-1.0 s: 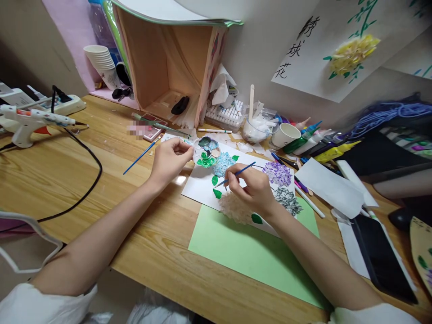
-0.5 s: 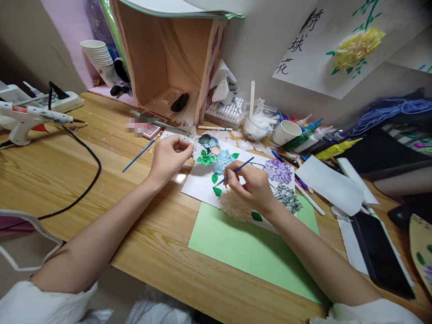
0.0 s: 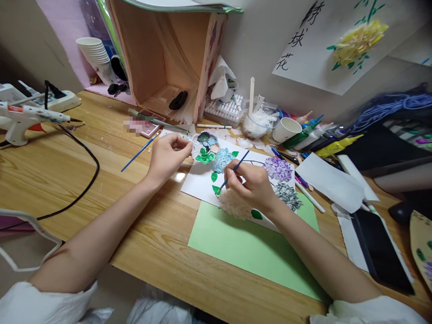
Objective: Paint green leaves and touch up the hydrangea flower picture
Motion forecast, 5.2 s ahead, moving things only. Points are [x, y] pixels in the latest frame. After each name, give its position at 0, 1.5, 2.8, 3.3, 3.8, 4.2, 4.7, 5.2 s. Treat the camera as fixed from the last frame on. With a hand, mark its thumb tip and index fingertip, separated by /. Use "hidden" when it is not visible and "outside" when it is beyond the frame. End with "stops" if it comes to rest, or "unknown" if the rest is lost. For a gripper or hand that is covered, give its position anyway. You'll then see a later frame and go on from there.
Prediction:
thin blue paintbrush: [234, 169] [236, 168] [324, 232] [326, 231] [326, 222] [347, 229] outside outside
small white flower-shaped paint palette: [205, 148] [205, 147] [208, 149] [190, 134] [164, 148] [169, 155] [174, 159] [174, 159]
left hand: [194, 145]/[190, 147] [194, 144]/[191, 147] [200, 148]/[193, 148] [183, 133]/[174, 133] [158, 146]/[151, 144] [166, 154]/[155, 152] [168, 148]/[162, 150] [190, 183]/[183, 179]
right hand: [228, 170]/[228, 182] [230, 168]/[229, 179] [329, 226]/[303, 234] [341, 226]/[307, 231] [350, 215]/[316, 220] [355, 221]/[318, 221] outside/[372, 175] outside/[417, 146]

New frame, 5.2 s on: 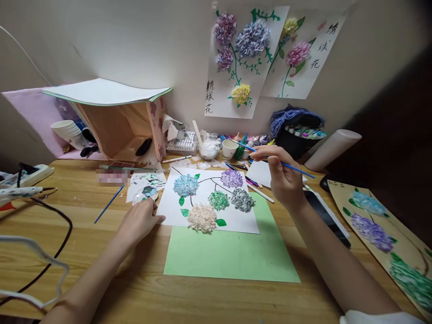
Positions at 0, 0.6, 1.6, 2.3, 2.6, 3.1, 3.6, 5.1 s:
thin blue paintbrush: [273, 159] [278, 156] [288, 156] [310, 150] [314, 151] [315, 149] [325, 145] [158, 187]
left hand: [162, 215]/[155, 213] [165, 217]/[157, 222] [180, 219]/[162, 213] [178, 214]/[161, 210] [178, 214]/[161, 211] [176, 199]/[167, 198] [171, 179]/[169, 180] [146, 213]/[148, 190]
right hand: [272, 156]/[252, 155] [279, 153]/[257, 155] [289, 150]/[266, 154] [314, 143]/[284, 148] [314, 143]/[286, 147] [314, 141]/[286, 146] [329, 136]/[295, 142] [153, 189]/[151, 196]

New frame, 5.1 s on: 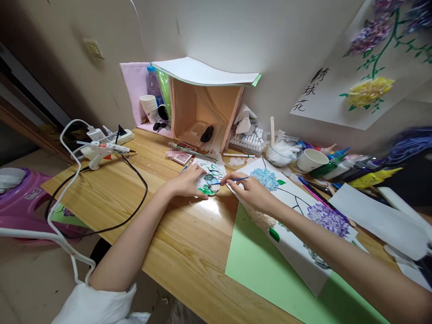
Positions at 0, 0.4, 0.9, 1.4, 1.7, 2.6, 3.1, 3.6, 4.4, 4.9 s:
thin blue paintbrush: [232, 179] [230, 191] [232, 175] [229, 177] [231, 176] [245, 179] [367, 198] [399, 239] [351, 196] [328, 194]
small white flower-shaped paint palette: [209, 184] [208, 184] [208, 184] [208, 184] [208, 184] [213, 182] [281, 205] [303, 215] [263, 185] [258, 181]
left hand: [209, 199]/[210, 176] [209, 199]/[209, 176] [208, 200]/[209, 176] [208, 200]/[209, 176] [208, 200]/[209, 177] [213, 200]/[213, 175] [272, 224]/[269, 189] [291, 237]/[293, 198] [252, 201]/[251, 173] [248, 198]/[246, 171]
right hand: [227, 180]/[221, 185] [227, 195]/[221, 200] [230, 174]/[225, 180] [227, 176]/[223, 182] [228, 175]/[223, 181] [248, 179]/[239, 181] [372, 197]/[343, 194] [388, 237]/[365, 233] [347, 190]/[329, 199] [324, 189]/[314, 200]

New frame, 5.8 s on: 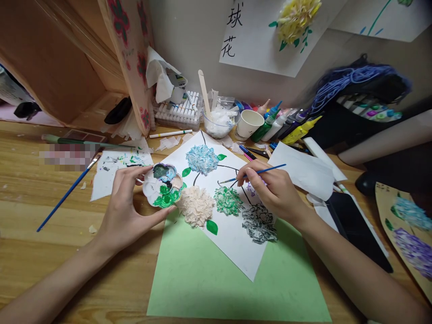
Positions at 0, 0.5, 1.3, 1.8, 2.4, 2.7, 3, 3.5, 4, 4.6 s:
thin blue paintbrush: [252, 174] [255, 171] [258, 165] [256, 168] [261, 166] [259, 166] [258, 166] [255, 170] [255, 169] [221, 197]
right hand: [246, 170]/[240, 185] [251, 166]/[245, 184] [254, 160]/[245, 175] [252, 163]/[244, 181] [256, 160]/[250, 181] [255, 159]/[248, 177] [254, 161]/[245, 177] [250, 165]/[243, 182] [249, 162]/[242, 178] [219, 201]/[200, 197]

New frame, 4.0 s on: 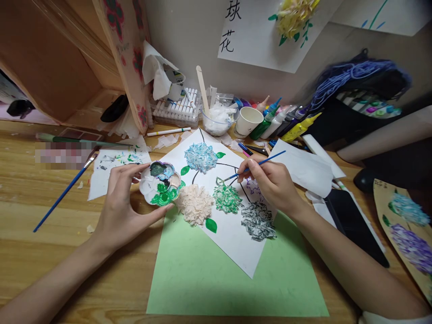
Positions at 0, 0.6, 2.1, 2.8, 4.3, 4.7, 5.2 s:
thin blue paintbrush: [254, 167] [220, 196] [246, 175] [248, 169] [225, 207] [222, 200] [252, 190]
small white flower-shaped paint palette: [160, 184] [163, 190] [163, 187] [163, 188] [168, 194] stops
left hand: [168, 200]/[155, 163] [171, 207]/[156, 168] [170, 202]/[159, 165] [170, 203]/[160, 164] [175, 211]/[161, 172] stops
right hand: [248, 160]/[241, 176] [217, 200]/[198, 196] [239, 171]/[234, 184] [244, 163]/[239, 176] [220, 207]/[201, 204] [221, 205]/[200, 202] [248, 191]/[228, 193]

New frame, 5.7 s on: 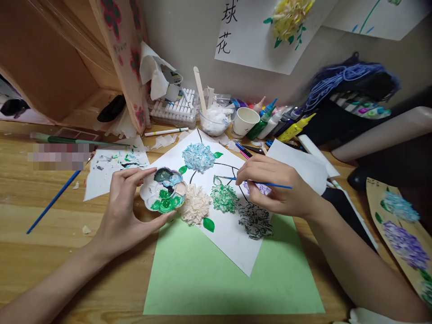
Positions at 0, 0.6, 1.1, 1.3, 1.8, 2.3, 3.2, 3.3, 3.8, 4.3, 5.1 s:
thin blue paintbrush: [254, 182] [258, 173] [254, 172] [252, 171] [251, 170] [253, 165] [253, 164] [252, 167] [253, 163] [252, 161] [254, 158]
right hand: [249, 184]/[240, 191] [251, 175]/[243, 184] [249, 172]/[243, 181] [249, 171]/[243, 180] [248, 170]/[240, 179] [249, 165]/[242, 174] [248, 164]/[241, 174] [247, 166]/[240, 176] [249, 162]/[242, 173] [248, 160]/[243, 172] [253, 153]/[245, 166]

